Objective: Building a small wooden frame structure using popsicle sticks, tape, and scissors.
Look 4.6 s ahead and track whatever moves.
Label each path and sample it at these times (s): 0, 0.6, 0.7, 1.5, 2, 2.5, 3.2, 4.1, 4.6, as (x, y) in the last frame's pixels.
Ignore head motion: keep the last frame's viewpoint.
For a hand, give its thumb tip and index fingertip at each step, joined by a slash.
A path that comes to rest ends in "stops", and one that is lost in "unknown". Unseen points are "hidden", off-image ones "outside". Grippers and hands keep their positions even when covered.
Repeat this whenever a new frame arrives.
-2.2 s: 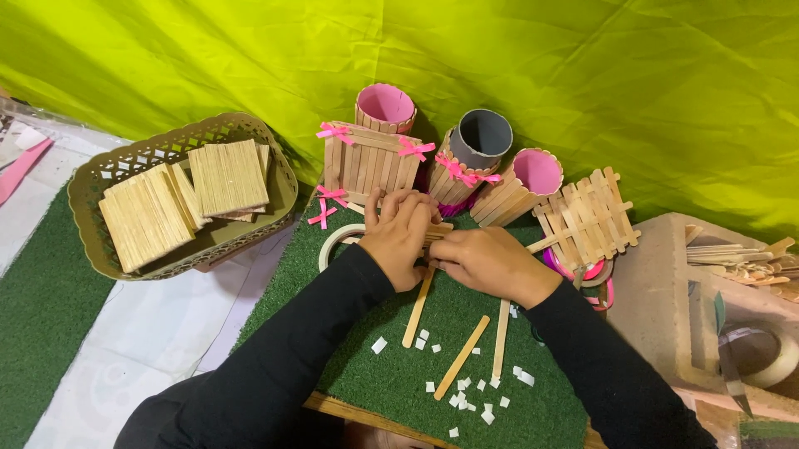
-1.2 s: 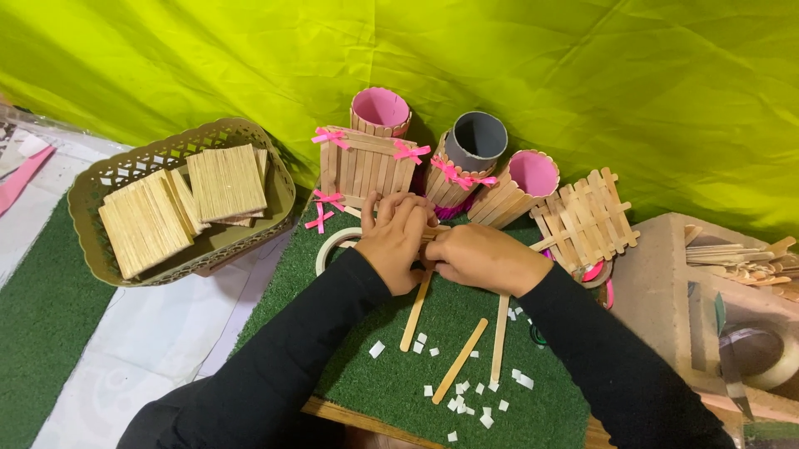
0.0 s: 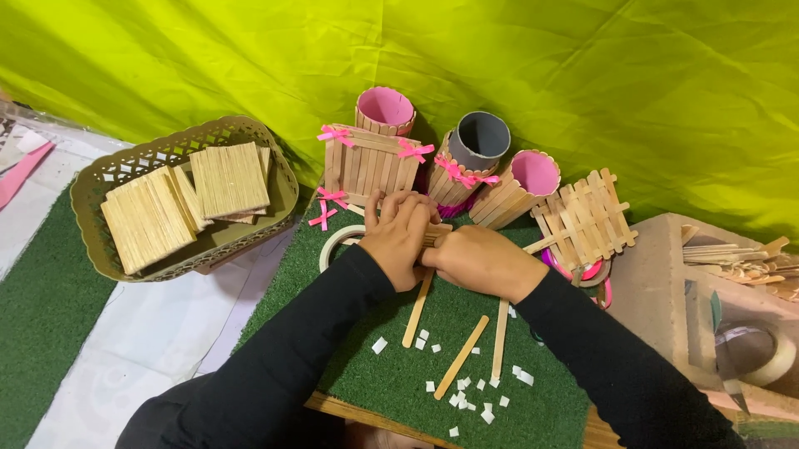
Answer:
left hand: (424, 270)/(430, 223) (424, 273)/(431, 224) (425, 272)/(431, 224) (421, 275)/(432, 226) (421, 274)/(431, 227) (433, 264)/(428, 259) stops
right hand: (444, 265)/(436, 266) (437, 267)/(440, 268) (440, 269)/(437, 267) (447, 261)/(447, 262) (442, 264)/(447, 261) (457, 270)/(459, 265) stops

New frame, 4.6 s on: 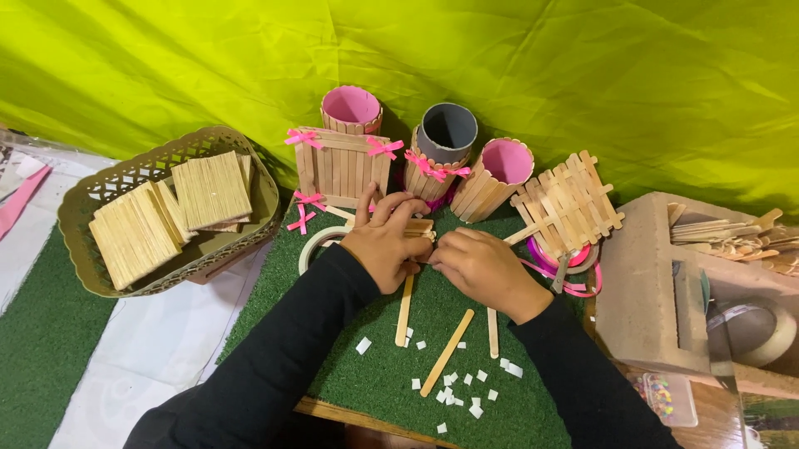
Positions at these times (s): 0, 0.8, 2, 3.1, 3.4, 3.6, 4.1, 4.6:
U-shaped popsicle stick frame: (449, 268) (449, 268) (454, 254) (483, 258) stops
small white tape backing piece: hidden hidden (424, 249) (445, 303) (445, 307) stops
left hand: (419, 269)/(412, 254) (419, 268)/(410, 255) (424, 261)/(416, 245) (440, 312)/(449, 292) (439, 316)/(449, 295) stops
right hand: (439, 263)/(439, 261) (442, 259)/(438, 264) (446, 246)/(439, 241) (459, 315)/(508, 351) (459, 314)/(503, 350) (452, 320)/(503, 366) (449, 322)/(503, 365) (450, 319)/(496, 362)

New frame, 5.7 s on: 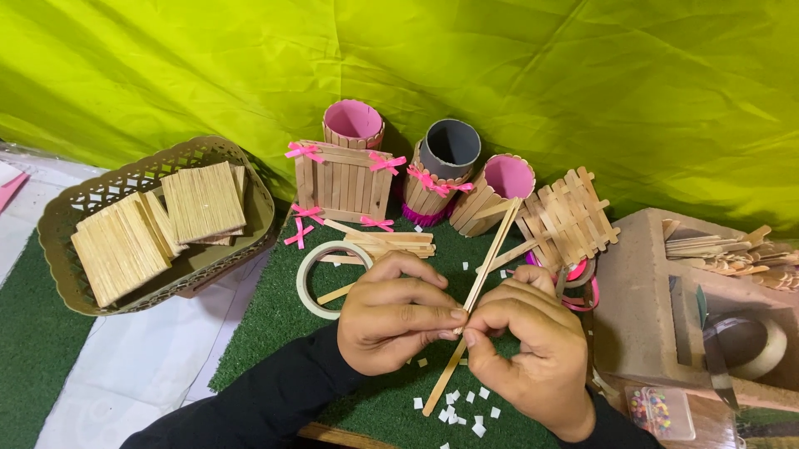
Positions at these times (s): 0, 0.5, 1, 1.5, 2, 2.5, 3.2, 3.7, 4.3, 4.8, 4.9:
U-shaped popsicle stick frame: (489, 259) (493, 261) (470, 249) (472, 262) (467, 255) (460, 276) (460, 281) (466, 280) (466, 280) (476, 284) (481, 285)
popsicle stick: (444, 375) (444, 375) (444, 375) (444, 375) (444, 375) (444, 375) (444, 375) (490, 280) (473, 266) (539, 282) (541, 285)
small white tape backing piece: (459, 331) (461, 332) (537, 325) hidden hidden hidden hidden hidden hidden hidden hidden
left hand: (450, 334)/(460, 324) (452, 334)/(464, 323) (430, 308)/(436, 286) (410, 260)/(426, 242) (424, 251)/(433, 238) (415, 270)/(416, 253) (413, 267)/(412, 257) (409, 294)/(400, 288) (445, 250)/(448, 237) (468, 284)/(470, 267) (474, 285)/(473, 272)
right hand: (468, 335)/(475, 341) (469, 339)/(478, 340) (546, 332)/(552, 347) (552, 326)/(547, 300) (508, 307)/(516, 279) (496, 322)/(510, 298) (488, 347)/(473, 346) (530, 296)/(524, 289) (509, 293)/(506, 285) (538, 293)/(539, 282) (539, 297)/(538, 292)

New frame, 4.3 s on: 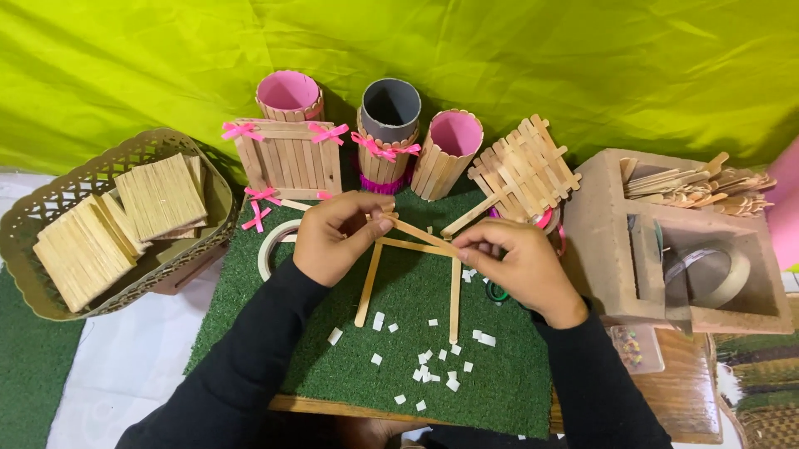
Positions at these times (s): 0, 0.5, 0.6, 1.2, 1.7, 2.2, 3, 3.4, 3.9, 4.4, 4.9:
U-shaped popsicle stick frame: (417, 247) (429, 252) (437, 253) stops
popsicle stick: (422, 234) (493, 243) (499, 246) (469, 290) (461, 291) (457, 293) stops
left hand: (391, 222)/(391, 208) (422, 253)/(421, 236) (431, 254)/(428, 241) (423, 253)/(422, 245) (428, 250)/(434, 242) stops
right hand: (460, 257)/(455, 249) (493, 254)/(493, 242) (496, 258)/(496, 253) (472, 293)/(466, 272) (468, 295)/(459, 264) (465, 295)/(459, 266) (462, 297)/(457, 268) (458, 297)/(453, 269) (462, 289)/(458, 249) (460, 287)/(454, 259) (448, 295)/(452, 252)

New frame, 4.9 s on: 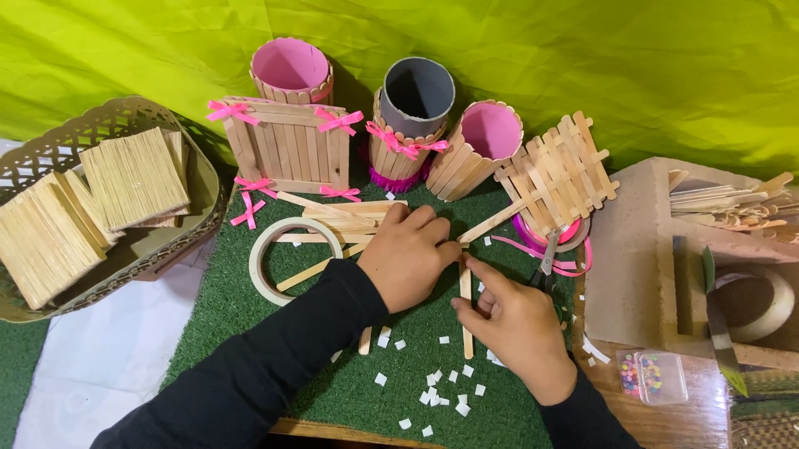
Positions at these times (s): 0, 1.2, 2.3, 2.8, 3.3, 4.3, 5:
U-shaped popsicle stick frame: (457, 264) (409, 263) stops
popsicle stick: (467, 306) (451, 333) stops
popsicle stick: (326, 210) (328, 208) (353, 190) (388, 242) (364, 299) stops
left hand: (447, 261)/(449, 249) (244, 145)/(252, 145) (327, 190)/(326, 186) (350, 291)/(358, 277) (352, 348)/(346, 330) (360, 344)/(353, 332) (360, 344)/(353, 335)
right hand: (462, 308)/(469, 260) (346, 231)/(351, 212) (392, 201)/(394, 195) (415, 222)/(417, 200) (379, 259)/(376, 258) (379, 255)/(375, 251) (381, 252)/(373, 249)

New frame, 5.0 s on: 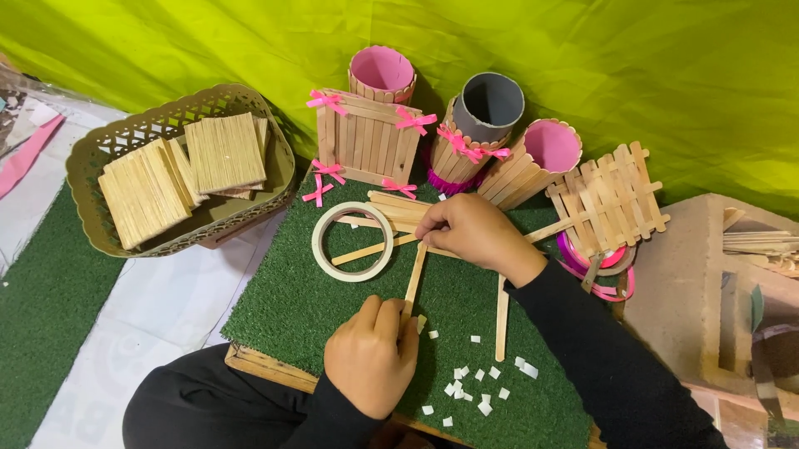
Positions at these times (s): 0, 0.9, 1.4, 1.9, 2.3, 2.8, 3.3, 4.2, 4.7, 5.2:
left hand: (405, 320)/(401, 310) (402, 323)/(401, 310) (401, 324)/(400, 309) (399, 321)/(399, 312) (401, 326)/(400, 307) (402, 328)/(403, 308) (398, 325)/(396, 311) (409, 332)/(407, 306) (392, 331)/(397, 298) (399, 210)/(411, 202)
right hand: (432, 242)/(424, 238) (430, 243)/(425, 238) (428, 244)/(425, 240) (430, 247)/(424, 244) (442, 251)/(427, 246) (445, 265)/(426, 248) (501, 322)/(518, 293) (521, 334)/(525, 304) (527, 329)/(530, 308) (545, 298)/(552, 282)

